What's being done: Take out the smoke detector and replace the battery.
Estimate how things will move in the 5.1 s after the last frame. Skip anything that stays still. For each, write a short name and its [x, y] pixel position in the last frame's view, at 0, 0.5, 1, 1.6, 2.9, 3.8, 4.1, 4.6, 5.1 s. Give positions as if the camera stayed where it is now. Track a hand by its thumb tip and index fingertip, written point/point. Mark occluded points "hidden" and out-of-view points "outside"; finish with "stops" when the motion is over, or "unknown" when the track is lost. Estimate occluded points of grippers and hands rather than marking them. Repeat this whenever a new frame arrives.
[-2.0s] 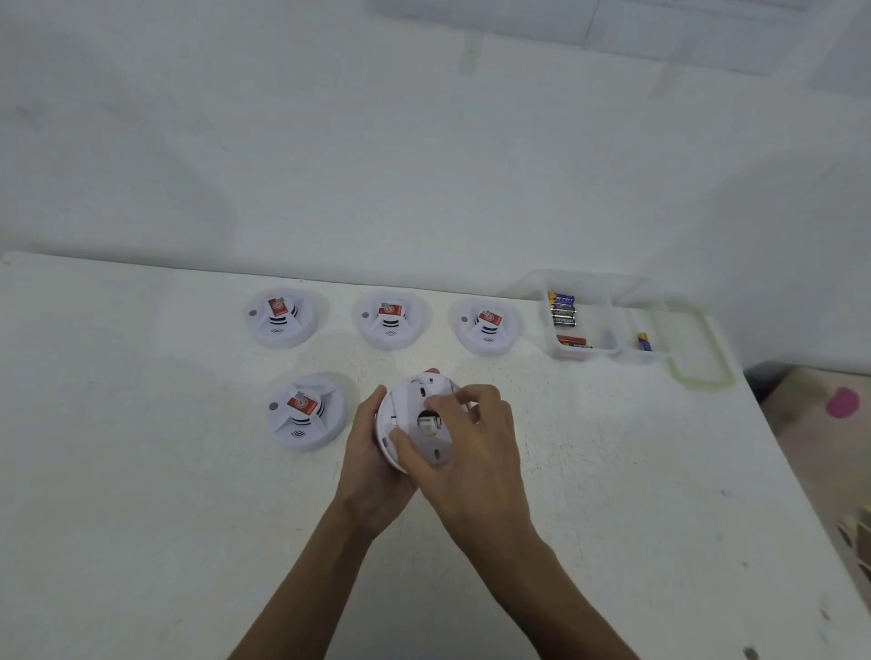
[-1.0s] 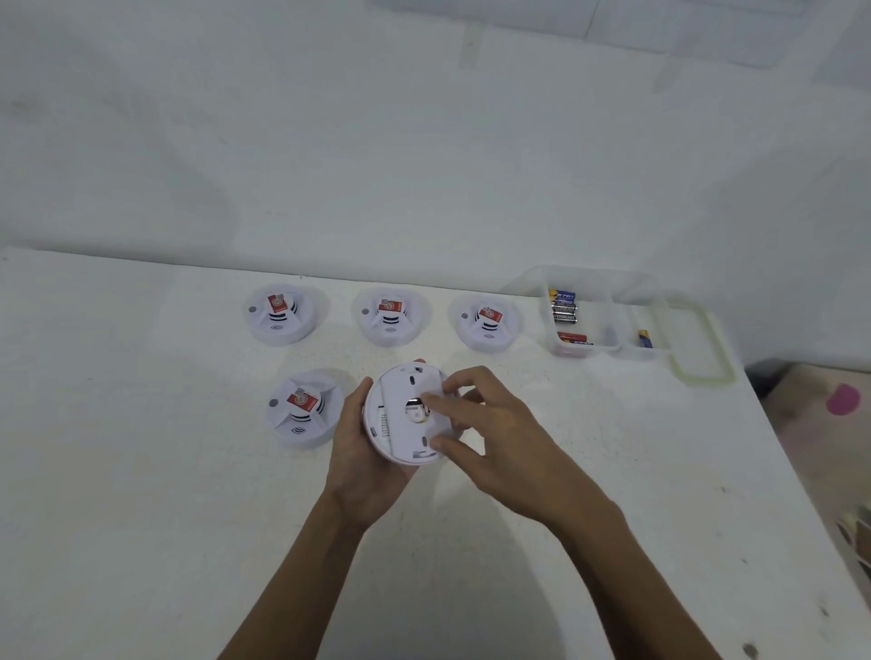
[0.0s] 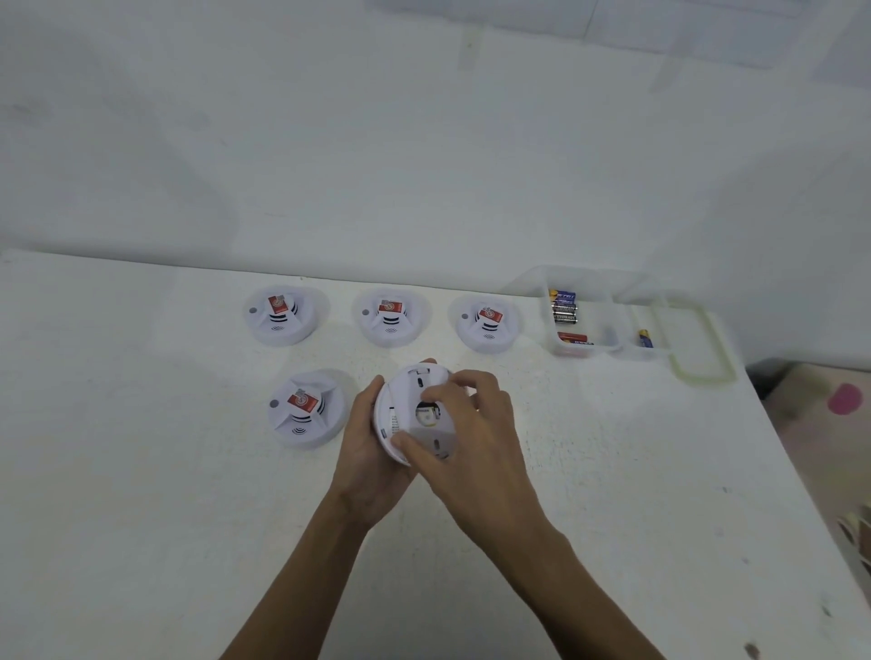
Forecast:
white round smoke detector: [418, 415] [417, 413] [410, 415] [440, 415] [449, 415] stops
left hand: [382, 389]/[432, 376] [375, 383]/[425, 369] [368, 387]/[424, 370] [427, 391]/[423, 362] [408, 405]/[416, 376] [409, 407]/[417, 378] stops
right hand: [391, 431]/[422, 374] [389, 439]/[419, 407] [447, 411]/[435, 392] [443, 426]/[444, 407] [489, 426]/[476, 401] stops

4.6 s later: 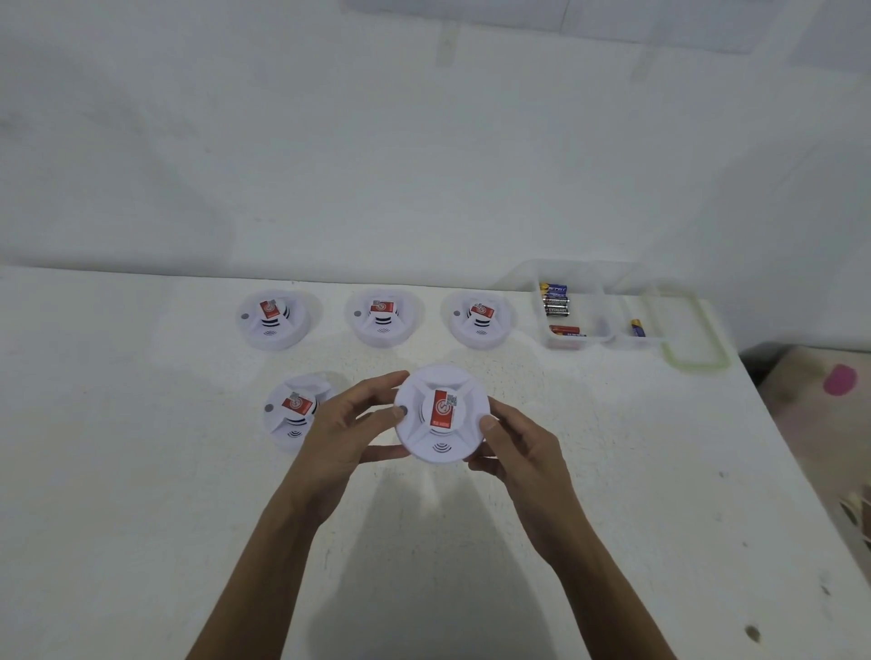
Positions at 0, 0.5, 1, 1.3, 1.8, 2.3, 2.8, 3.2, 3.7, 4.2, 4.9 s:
white round smoke detector: [442, 412] [443, 414] [445, 416] [444, 416] [444, 415] [442, 417] [438, 418] [420, 414] stops
left hand: [402, 406]/[411, 376] [404, 410]/[412, 380] [410, 411]/[414, 382] [406, 411]/[412, 382] [405, 411]/[413, 382] [404, 411]/[410, 381] [402, 413]/[406, 386] [398, 419]/[393, 388] [403, 430]/[398, 400] [387, 439]/[384, 403] [289, 411]/[273, 385]
right hand: [483, 421]/[470, 398] [485, 421]/[472, 398] [487, 422]/[471, 399] [484, 422]/[471, 400] [485, 423]/[472, 401] [482, 422]/[471, 401] [478, 423]/[474, 401] [437, 456]/[452, 402] [433, 430]/[441, 402] [433, 432]/[439, 404] [335, 418]/[335, 396]

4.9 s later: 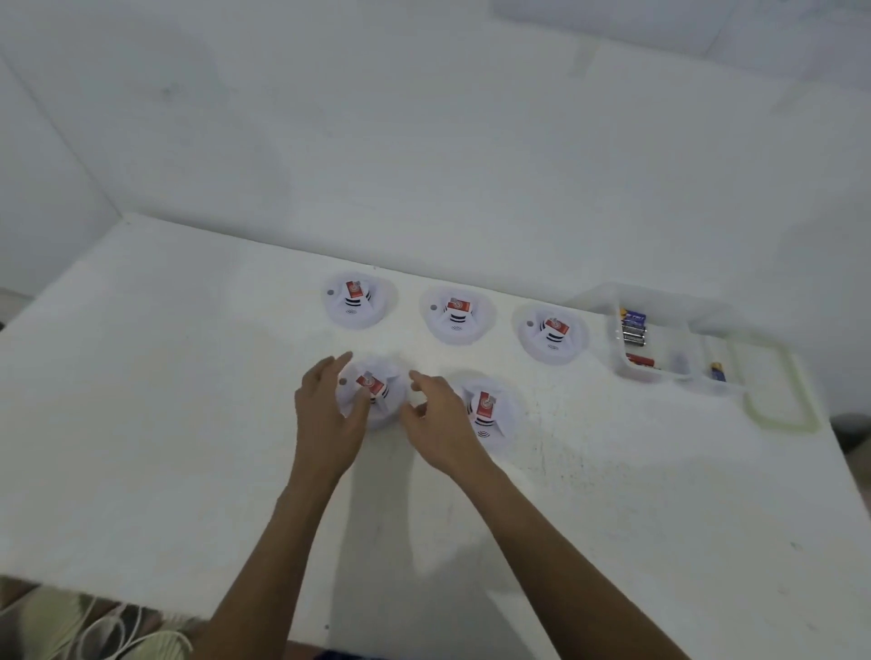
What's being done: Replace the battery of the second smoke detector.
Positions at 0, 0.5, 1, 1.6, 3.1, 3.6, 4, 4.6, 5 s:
white round smoke detector: [372, 389] [380, 396] [500, 419] [590, 462] [621, 459] [613, 458] [589, 447] [578, 447] [605, 448]
white plastic mounting plate: hidden hidden hidden [615, 461] [653, 463] [669, 457] [737, 460] [631, 486] [679, 506]
pair of blue and yellow batteries: hidden hidden hidden hidden hidden [594, 429] [585, 422] [574, 422] [600, 425]
left hand: [366, 387]/[353, 361] [361, 386]/[339, 369] [464, 391]/[474, 384] [554, 413]/[602, 419] [581, 414]/[639, 425] [569, 414]/[637, 431] [574, 403]/[611, 409] [569, 411]/[610, 420] [587, 409]/[613, 406]
right hand: [404, 403]/[405, 382] [401, 403]/[403, 383] [537, 413]/[532, 397] [615, 461]/[631, 434] [603, 463]/[644, 414] [665, 446]/[666, 432] [736, 443]/[739, 463] [610, 506]/[620, 501] [666, 454]/[664, 453]

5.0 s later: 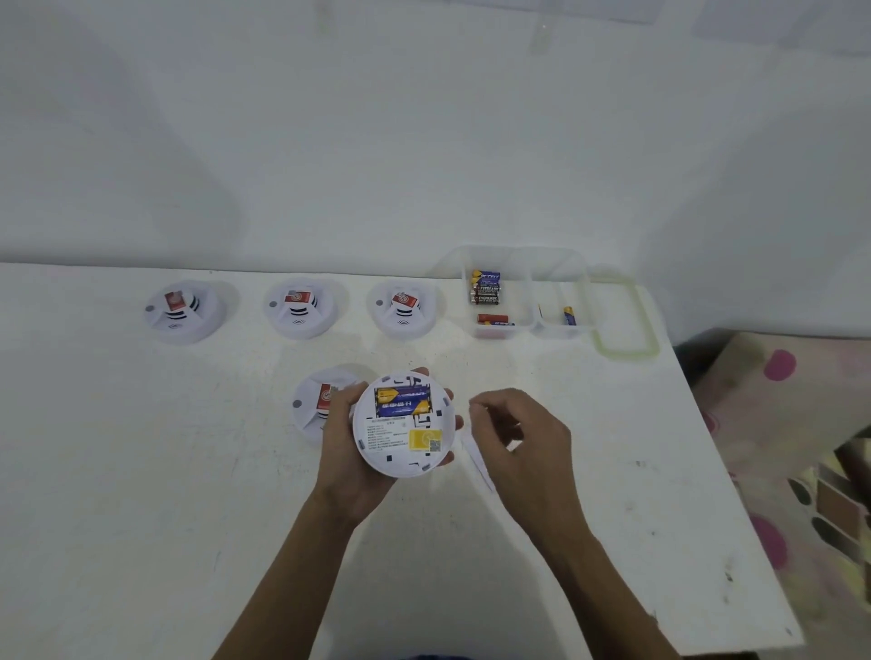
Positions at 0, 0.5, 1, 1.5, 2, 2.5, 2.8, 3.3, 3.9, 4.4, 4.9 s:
white round smoke detector: [403, 423] [405, 425] [413, 428] [412, 429] [408, 434] [416, 450] [425, 452] [419, 423] [429, 411] [428, 410] [421, 414]
pair of blue and yellow batteries: [403, 400] [403, 402] [413, 404] [423, 403] [402, 407] [415, 423] [432, 420] [503, 351] [575, 301] [561, 310] [560, 311]
left hand: [376, 388]/[423, 376] [369, 387]/[418, 379] [383, 376]/[426, 383] [373, 391]/[430, 383] [373, 398]/[423, 401] [389, 403]/[426, 420] [402, 405]/[439, 411] [399, 384]/[442, 380] [421, 377]/[454, 374] [421, 380]/[454, 376] [406, 379]/[442, 378]
right hand: [476, 414]/[474, 413] [424, 414]/[433, 401] [429, 402]/[441, 396] [437, 399]/[453, 396] [407, 416]/[405, 409] [410, 417]/[392, 416] [415, 421]/[410, 413] [470, 364]/[470, 348] [570, 302]/[564, 297] [558, 312]/[556, 313] [560, 278]/[554, 283]

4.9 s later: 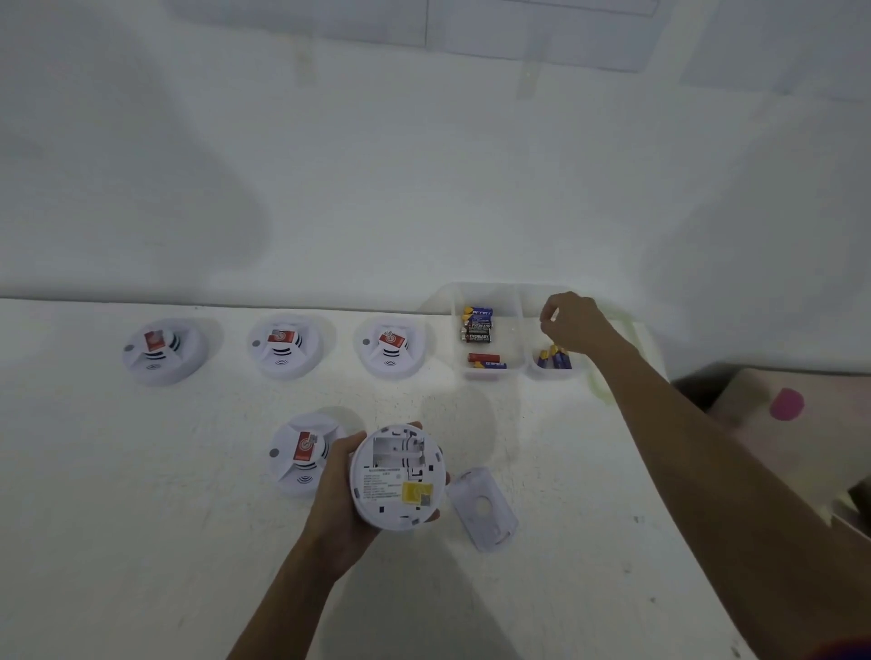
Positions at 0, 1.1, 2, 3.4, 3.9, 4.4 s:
white round smoke detector: [397, 476] [390, 473] [386, 475] hidden [388, 475] [385, 463]
pair of red batteries: [483, 358] hidden [473, 350] [421, 442] [403, 419] [391, 424]
right hand: [553, 320]/[547, 323] [480, 353]/[482, 347] [472, 360]/[472, 362] [397, 441]/[386, 433] [413, 459]/[368, 431] [388, 427]/[378, 398]

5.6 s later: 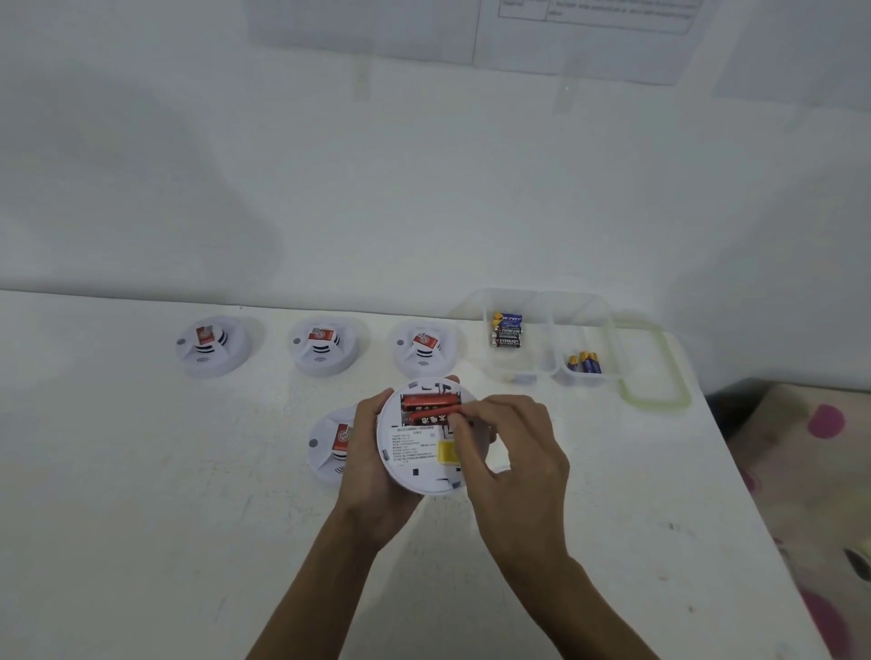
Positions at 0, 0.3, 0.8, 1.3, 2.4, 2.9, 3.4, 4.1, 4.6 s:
white round smoke detector: [430, 437] [432, 436] [431, 435] [426, 445] [425, 453] [427, 457] [431, 458] [434, 459] [425, 459]
white plastic mounting plate: [514, 506] [514, 506] [514, 506] [514, 506] [509, 437] [446, 452] [441, 455] [443, 456] [433, 455]
pair of red batteries: [431, 407] [430, 409] [431, 409] [426, 419] [425, 427] hidden hidden hidden hidden
left hand: [395, 410]/[435, 416] [399, 433]/[434, 416] [397, 418]/[431, 410] [415, 408]/[459, 405] [393, 419]/[439, 402] [396, 426]/[430, 419] [395, 424]/[445, 433] [399, 423]/[444, 420] [387, 417]/[436, 429]
right hand: [465, 418]/[467, 408] [461, 422]/[461, 411] [450, 448]/[454, 425] [504, 468]/[525, 436] [484, 443]/[517, 440] [400, 469]/[447, 429] [395, 462]/[437, 428] [403, 440]/[445, 413] [457, 453]/[451, 435]

